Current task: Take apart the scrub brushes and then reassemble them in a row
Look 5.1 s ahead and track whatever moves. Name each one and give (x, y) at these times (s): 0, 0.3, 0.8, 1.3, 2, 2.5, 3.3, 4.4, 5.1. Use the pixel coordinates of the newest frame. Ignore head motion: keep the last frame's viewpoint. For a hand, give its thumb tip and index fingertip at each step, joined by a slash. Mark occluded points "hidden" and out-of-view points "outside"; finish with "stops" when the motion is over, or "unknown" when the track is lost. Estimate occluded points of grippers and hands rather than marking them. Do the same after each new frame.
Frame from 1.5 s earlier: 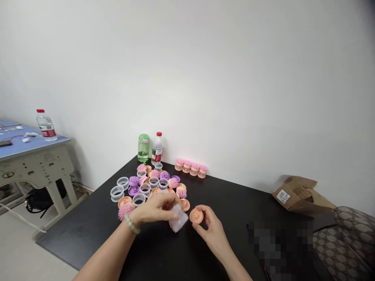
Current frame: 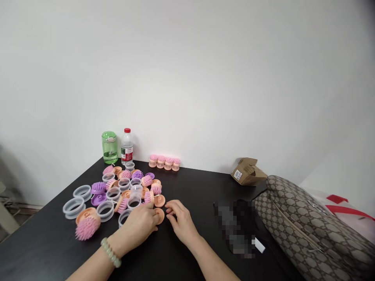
pink bristle brush head: (176, 162) (176, 162) (176, 162) (178, 170) (171, 209) (169, 213) (168, 207) (169, 210) (177, 205)
clear plastic brush cylinder: (176, 166) (176, 166) (176, 166) (176, 174) (160, 210) (158, 213) (158, 209) (159, 211) (156, 204)
orange brush lid: (176, 169) (176, 169) (176, 169) (175, 176) (154, 213) (151, 213) hidden hidden (149, 206)
left hand: (153, 227)/(156, 225) (170, 237)/(166, 239) (175, 243)/(165, 245) (177, 249)/(164, 248) (161, 216)/(162, 205) (165, 218)/(161, 207) (157, 210)/(161, 206) (157, 212)/(161, 210) (160, 211)/(158, 191)
right hand: (171, 216)/(164, 210) (172, 208)/(169, 203) (176, 169)/(180, 164) (174, 167)/(177, 164) (159, 217)/(167, 194) (158, 222)/(161, 204) (165, 213)/(163, 203) (162, 216)/(162, 201) (170, 211)/(173, 198)

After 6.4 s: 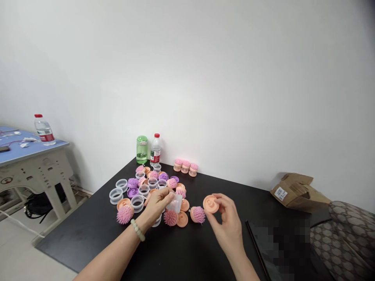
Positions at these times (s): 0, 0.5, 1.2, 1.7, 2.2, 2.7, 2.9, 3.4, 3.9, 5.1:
clear plastic brush cylinder: (174, 203) (176, 233) hidden hidden (169, 229) stops
orange brush lid: (211, 205) (200, 239) (193, 230) (180, 212) stops
pink bristle brush head: (194, 167) (194, 167) (194, 167) (194, 167) (194, 167) (191, 168) (193, 167) (196, 209) (193, 210) (194, 227)
clear plastic brush cylinder: (193, 171) (193, 171) (193, 171) (193, 171) (193, 171) (190, 172) (190, 170) (186, 211) (182, 211) (183, 228)
orange brush lid: (192, 174) (192, 174) (192, 174) (192, 174) (192, 174) (189, 174) (188, 173) (184, 187) (177, 211) (176, 230)
left hand: (177, 195)/(177, 203) (179, 245)/(183, 227) (194, 261)/(202, 243) (186, 237)/(191, 221) (201, 242)/(199, 239) (201, 238)/(200, 242) (197, 232)/(200, 229) (186, 214)/(188, 209) (185, 217)/(183, 207) (186, 226)/(185, 214)
right hand: (209, 208)/(212, 203) (205, 252)/(209, 242) (203, 241)/(197, 204) (203, 219)/(201, 199) (202, 184)/(203, 181) (188, 165)/(191, 163) (189, 168)/(195, 163) (188, 210)/(191, 207) (187, 222)/(192, 194) (187, 242)/(190, 222)

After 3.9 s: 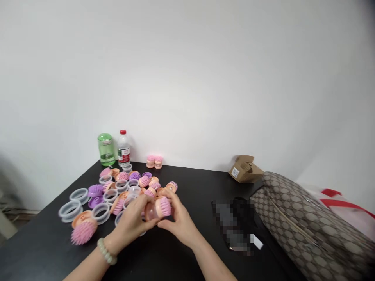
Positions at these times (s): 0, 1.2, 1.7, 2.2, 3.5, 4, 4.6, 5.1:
pink bristle brush head: (163, 207) (163, 224) (179, 206) (168, 209) (169, 208) stops
clear plastic brush cylinder: (152, 210) (153, 228) (141, 198) (143, 202) (151, 214) (151, 237) (147, 227) (144, 220)
orange brush lid: (146, 212) (143, 234) (138, 209) (148, 206) (179, 198) (165, 233) (160, 225) (160, 225)
left hand: (156, 215)/(154, 206) (155, 226)/(155, 213) (138, 202)/(144, 186) (150, 209)/(149, 192) (156, 215)/(152, 213) (147, 245)/(156, 233) (142, 219)/(163, 213) (169, 239)/(165, 238)
right hand: (157, 221)/(162, 191) (157, 242)/(159, 220) (176, 210)/(176, 202) (167, 208)/(169, 195) (177, 201)/(182, 188) (167, 241)/(167, 235) (173, 201)/(174, 190) (180, 174)/(180, 173)

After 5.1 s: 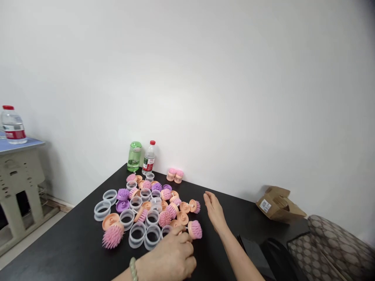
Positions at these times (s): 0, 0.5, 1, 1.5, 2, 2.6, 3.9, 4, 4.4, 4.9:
pink bristle brush head: (179, 173) (177, 175) (186, 182) (199, 233) (201, 235) (200, 238) (221, 247) (215, 254) stops
clear plastic brush cylinder: (178, 178) (176, 179) (182, 185) (185, 234) (185, 236) (184, 237) (184, 226) (183, 225) (182, 224) (188, 235)
orange brush lid: (178, 180) (178, 183) (179, 187) (178, 205) (177, 236) (176, 238) (179, 237) (180, 235) (186, 230) (195, 238)
left hand: (195, 269)/(190, 266) (192, 254)/(187, 259) (188, 242)/(190, 244) (186, 238)/(187, 234) (185, 244)/(181, 231) (182, 241)/(183, 233) (183, 231)/(187, 213) (184, 231)/(187, 213) (186, 235)/(184, 212) (196, 260)/(187, 226)
right hand: (205, 195)/(204, 193) (175, 175)/(178, 171) (181, 182)/(187, 176) (191, 234)/(192, 220) (190, 249)/(195, 217) (191, 244)/(189, 223) (213, 253)/(212, 242) (211, 266)/(209, 251) (206, 234)/(207, 229) (194, 244)/(191, 227)

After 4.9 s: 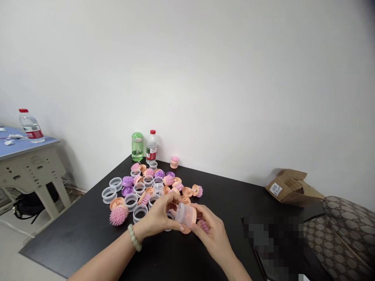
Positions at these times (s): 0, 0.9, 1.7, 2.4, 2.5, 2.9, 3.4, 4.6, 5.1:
clear plastic brush cylinder: (183, 214) (184, 214) (183, 213) (182, 219) (182, 224) (175, 236) (173, 217) stops
orange brush lid: (191, 216) (191, 217) (191, 216) (198, 219) (199, 226) (193, 243) (192, 232) hidden (182, 218)
left hand: (189, 235)/(183, 206) (187, 227)/(179, 210) (189, 226)/(178, 209) (185, 223)/(180, 212) (185, 236)/(184, 217) (176, 251)/(185, 232) (171, 217)/(182, 216) (191, 245)/(193, 224) unknown
right hand: (189, 222)/(188, 207) (193, 222)/(187, 206) (188, 222)/(188, 207) (199, 227)/(194, 209) (201, 235)/(194, 217) (197, 257)/(189, 241) (198, 231)/(190, 220) (197, 203)/(202, 187) (175, 164)/(175, 156)

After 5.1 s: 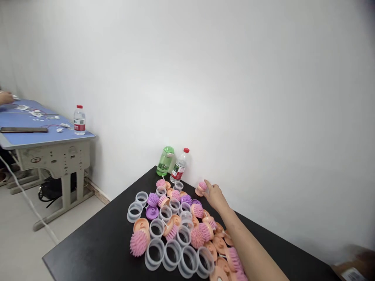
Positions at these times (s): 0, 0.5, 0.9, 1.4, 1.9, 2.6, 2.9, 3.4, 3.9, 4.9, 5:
pink bristle brush head: (202, 186) (207, 196) (250, 274) outside outside outside outside outside outside outside outside
clear brush cylinder with orange lid: (199, 191) (203, 202) (232, 270) outside outside outside outside outside (229, 263) outside outside
right hand: (204, 190)/(205, 181) (205, 197)/(207, 190) (243, 270)/(235, 254) outside/(241, 277) outside outside/(245, 273) outside/(245, 272) outside outside outside outside/(255, 279)

